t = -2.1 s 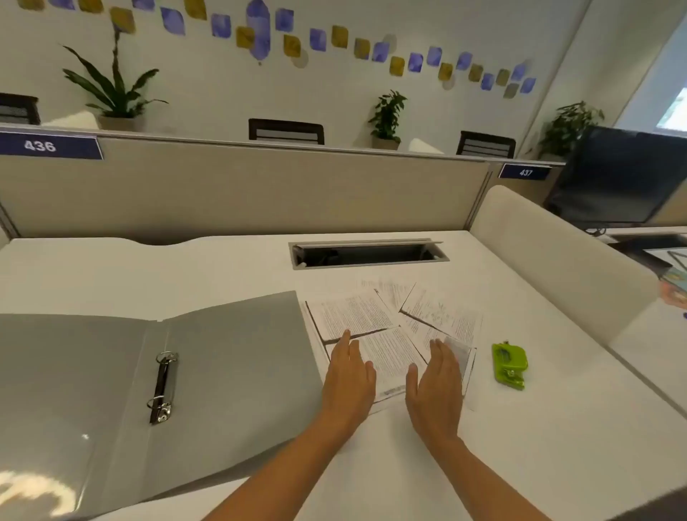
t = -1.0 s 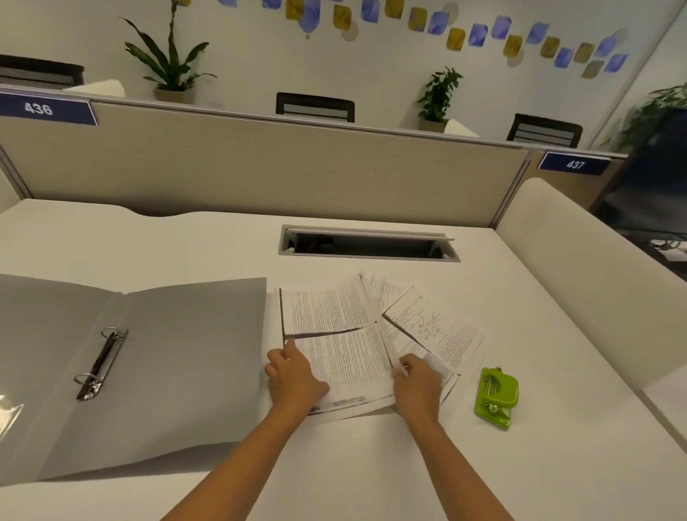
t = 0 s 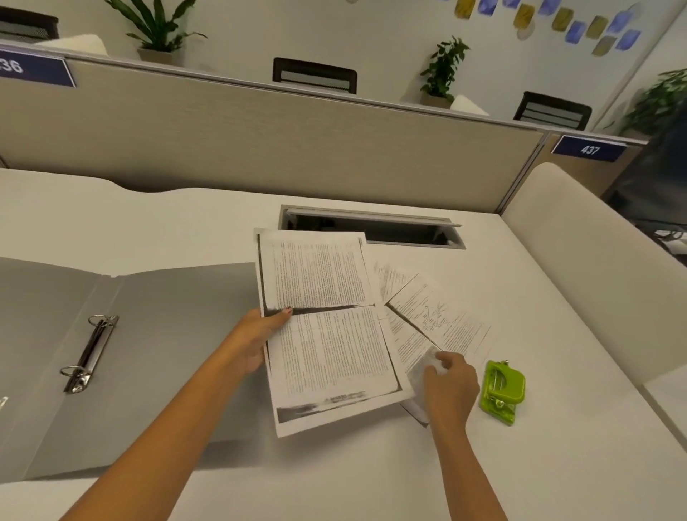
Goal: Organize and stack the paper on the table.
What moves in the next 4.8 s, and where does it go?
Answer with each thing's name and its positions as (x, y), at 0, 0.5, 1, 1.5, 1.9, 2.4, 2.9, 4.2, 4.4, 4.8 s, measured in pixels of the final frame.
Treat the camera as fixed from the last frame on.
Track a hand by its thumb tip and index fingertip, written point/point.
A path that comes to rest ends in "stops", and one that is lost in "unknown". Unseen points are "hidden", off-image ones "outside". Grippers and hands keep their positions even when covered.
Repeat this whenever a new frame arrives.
printed text sheets: (327, 320) (311, 315) (303, 325) (300, 326) (300, 334) (263, 348) (316, 426) hidden hidden hidden
printed sheets with diagram: (427, 335) (423, 343) (420, 348) (414, 349) (411, 326) (350, 293) (328, 314) (284, 329) (284, 326) (275, 331)
paper stack with handwritten table sheet: (391, 281) (391, 281) (391, 281) (391, 281) (391, 281) (391, 281) (391, 281) (383, 345) (393, 318) (370, 246)
left hand: (293, 314)/(297, 309) (277, 306)/(283, 303) (269, 315)/(275, 314) (265, 317)/(270, 315) (269, 320)/(272, 316) (286, 323)/(292, 323) (282, 303)/(299, 316) (249, 317)/(252, 309) (249, 312)/(251, 303) (262, 309)/(261, 299)
right hand: (433, 365)/(438, 355) (416, 386)/(474, 393) (419, 396)/(476, 385) (432, 387)/(466, 381) (477, 334)/(476, 324) (437, 321)/(440, 310) (397, 350)/(402, 343) (416, 358)/(431, 356) (437, 323)/(443, 326) (440, 273)/(455, 265)

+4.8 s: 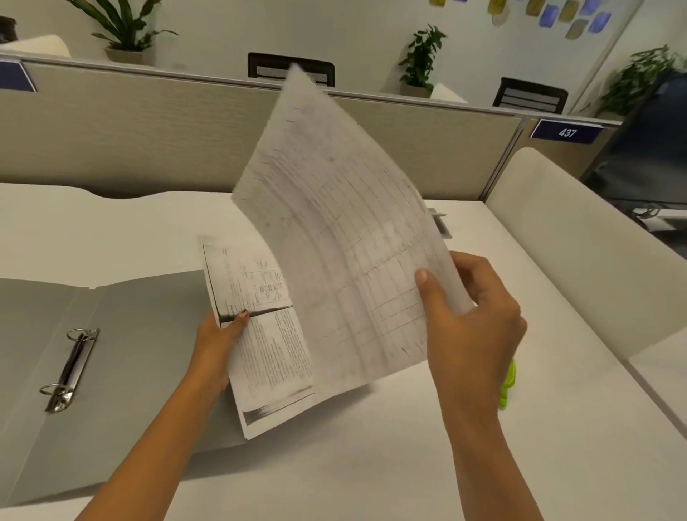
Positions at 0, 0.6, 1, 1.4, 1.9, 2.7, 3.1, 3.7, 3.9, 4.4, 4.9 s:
paper stack with handwritten table sheet: (349, 242) (317, 316) (326, 323) (339, 281) (372, 287) (365, 280) (329, 239) (363, 281) (363, 287) (365, 306) (365, 304)
left hand: (248, 312)/(247, 302) (270, 315)/(274, 306) (268, 304)/(287, 303) (272, 270)/(282, 261) (299, 278)/(313, 274) (298, 295)/(305, 285) (288, 291)/(290, 281) (258, 278)/(254, 270) (274, 292)/(271, 287) (273, 309)/(275, 305) (277, 319)/(277, 309)
right hand: (422, 265)/(438, 255) (391, 316)/(400, 320) (397, 323)/(389, 333) (411, 306)/(405, 303) (427, 317)/(428, 306) (407, 326)/(410, 320) (383, 332)/(390, 315) (435, 315)/(439, 304) (433, 321)/(438, 308) (428, 340)/(430, 323) (427, 353)/(427, 334)

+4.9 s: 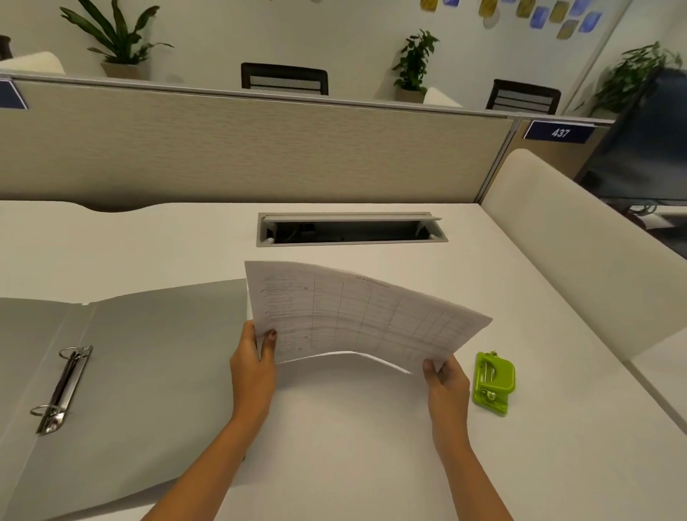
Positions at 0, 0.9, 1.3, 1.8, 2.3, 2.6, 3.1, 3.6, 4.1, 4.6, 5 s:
paper stack with handwritten table sheet: (357, 315) (352, 287) (354, 283) (358, 294) (359, 289) (361, 290) (361, 286) (340, 256) (362, 265) (336, 312) (331, 318)
left hand: (271, 331)/(271, 320) (290, 223)/(296, 192) (280, 281)/(290, 275) (286, 308)/(298, 301) (296, 320)/(296, 304) (300, 329)/(297, 313) (298, 335)/(304, 332) (319, 329)/(320, 321) (268, 298)/(274, 287) (274, 304)/(279, 293) (283, 320)/(279, 308)
right hand: (425, 360)/(425, 342) (403, 298)/(399, 297) (413, 304)/(412, 295) (399, 326)/(404, 312) (400, 334)/(397, 334) (396, 338)/(395, 332) (398, 334)/(397, 327) (382, 336)/(399, 309) (420, 312)/(427, 292) (408, 320)/(401, 304) (409, 320)/(413, 309)

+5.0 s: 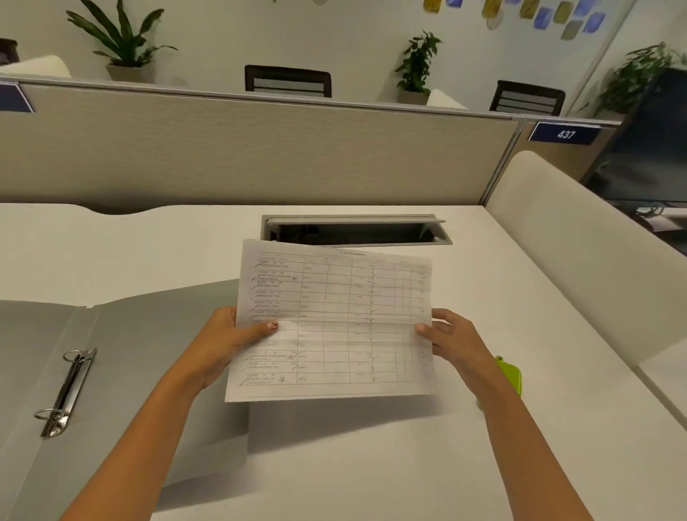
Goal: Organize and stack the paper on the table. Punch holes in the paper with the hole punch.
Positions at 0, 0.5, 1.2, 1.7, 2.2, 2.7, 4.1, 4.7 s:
paper stack with handwritten table sheet: (335, 322) (333, 324) (333, 307) (320, 299) (315, 296) (316, 299) (324, 303) (323, 301)
green hole punch: (510, 378) (492, 374) (489, 398) (392, 375) (382, 372) (382, 367) (381, 359) (382, 357)
right hand: (414, 324)/(417, 313) (490, 390)/(495, 370) (482, 376)/(498, 389) (397, 364)/(388, 362) (388, 358)/(380, 350) (388, 353)/(382, 345) (394, 344)/(382, 335) (395, 348)/(385, 333)

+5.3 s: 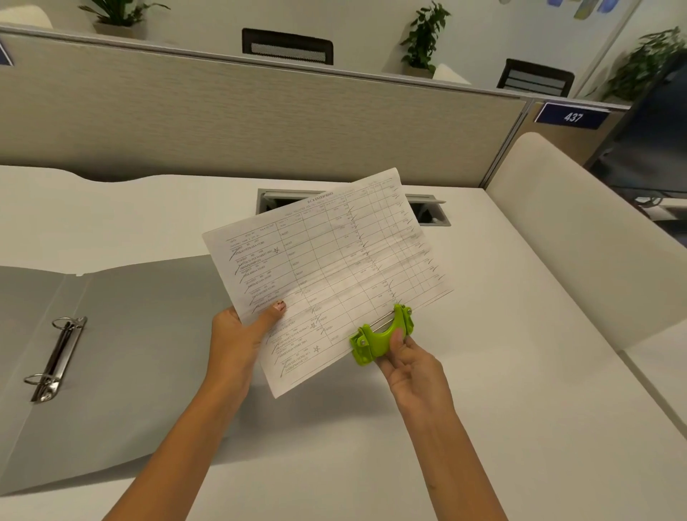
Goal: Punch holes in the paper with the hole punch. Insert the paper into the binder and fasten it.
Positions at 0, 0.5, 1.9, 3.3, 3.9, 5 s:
paper stack with handwritten table sheet: (327, 277) (310, 271) (300, 278) (315, 313) (281, 296) (174, 307)
green hole punch: (382, 336) (403, 330) (430, 354) stops
gray ring binder: (58, 362) (58, 362) (58, 362) (58, 362) (58, 362) (70, 371)
left hand: (284, 304)/(278, 289) (269, 301)/(260, 287) (259, 306)/(251, 291) (217, 292)/(216, 281) (50, 373)/(70, 351) (68, 387)/(70, 360)
right hand: (389, 328)/(380, 315) (419, 322)/(408, 313) (445, 319)/(448, 305) (364, 252)/(353, 248) (342, 291)/(335, 289) (226, 331)/(221, 323)

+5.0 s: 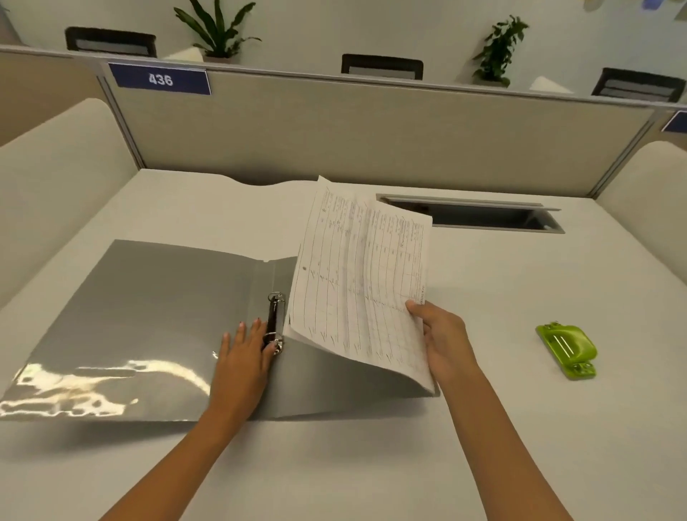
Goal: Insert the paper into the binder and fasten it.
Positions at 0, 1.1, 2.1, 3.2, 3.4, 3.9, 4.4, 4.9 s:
paper stack with handwritten table sheet: (363, 281) (384, 295) (379, 296) (381, 296) (391, 295) (387, 323) (383, 334) (385, 332)
gray ring binder: (258, 331) (295, 348) stops
left hand: (274, 339)/(265, 321) (305, 358)/(313, 355) (303, 359)/(307, 360) (318, 338)/(320, 340) (298, 327)/(308, 323) (298, 315)/(309, 310) (316, 309)/(319, 309) (316, 313)/(317, 314)
right hand: (408, 303)/(399, 298) (406, 329)/(408, 324) (407, 330)/(409, 326) (407, 329)/(406, 324) (410, 329)/(406, 327) (429, 323)/(423, 324) (428, 324)/(427, 326) (432, 317)/(435, 312)

